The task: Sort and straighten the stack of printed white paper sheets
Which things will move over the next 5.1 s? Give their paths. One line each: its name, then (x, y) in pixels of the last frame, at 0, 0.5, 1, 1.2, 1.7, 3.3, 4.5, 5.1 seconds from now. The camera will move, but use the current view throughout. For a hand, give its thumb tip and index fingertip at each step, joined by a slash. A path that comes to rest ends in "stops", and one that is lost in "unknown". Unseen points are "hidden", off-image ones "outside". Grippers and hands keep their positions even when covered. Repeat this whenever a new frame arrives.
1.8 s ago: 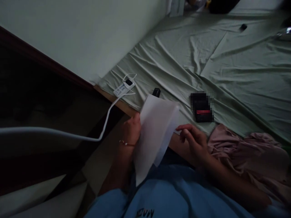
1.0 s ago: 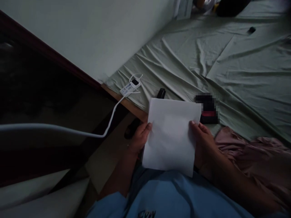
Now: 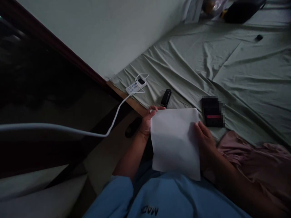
stack of white paper sheets: (176, 142) (177, 141) (179, 142) (179, 143) (177, 141) (177, 148) (175, 143) (174, 139)
left hand: (156, 111)/(156, 111) (161, 114)/(163, 116) (168, 119)/(167, 118) stops
right hand: (195, 124)/(191, 124) (199, 122)/(196, 125) (203, 120)/(200, 123) (204, 120)/(201, 125) (205, 120)/(211, 107) (168, 114)/(161, 107) (173, 107)/(176, 111) (171, 105)/(171, 107)

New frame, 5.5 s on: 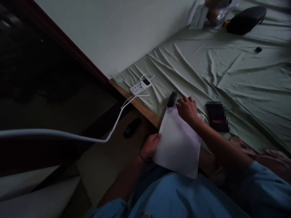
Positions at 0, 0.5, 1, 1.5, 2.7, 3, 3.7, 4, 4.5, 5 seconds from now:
stack of white paper sheets: (179, 142) (178, 141) (174, 142) (183, 139) (186, 139) (186, 138) (183, 140) (181, 138) (181, 139) (182, 136)
left hand: (162, 133)/(163, 141) (163, 133)/(165, 136) (160, 143)/(161, 148) (168, 144)/(169, 143) (173, 150)/(174, 151) (174, 152)/(174, 152) (165, 142)/(163, 148) (163, 138)/(161, 145) (163, 135)/(161, 142) (168, 141)/(169, 142)
right hand: (177, 104)/(177, 103) (177, 109)/(168, 104) (196, 122)/(198, 113) (200, 132)/(197, 133) (201, 130)/(204, 135) (199, 130)/(203, 135) (199, 132)/(198, 132) (198, 132)/(199, 132) (199, 132)/(199, 132) (198, 130)/(198, 130)

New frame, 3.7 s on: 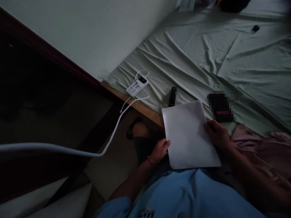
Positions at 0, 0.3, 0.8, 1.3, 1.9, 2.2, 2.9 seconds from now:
left hand: (172, 140)/(171, 145) (170, 137)/(168, 143) (169, 134)/(167, 140) (175, 139)/(175, 138) (180, 143)/(181, 147) unknown
right hand: (204, 125)/(203, 124) (203, 125)/(204, 125) (204, 125)/(204, 125) (203, 123)/(202, 123) (209, 136)/(210, 129) (211, 140)/(211, 133) (210, 137)/(208, 129)

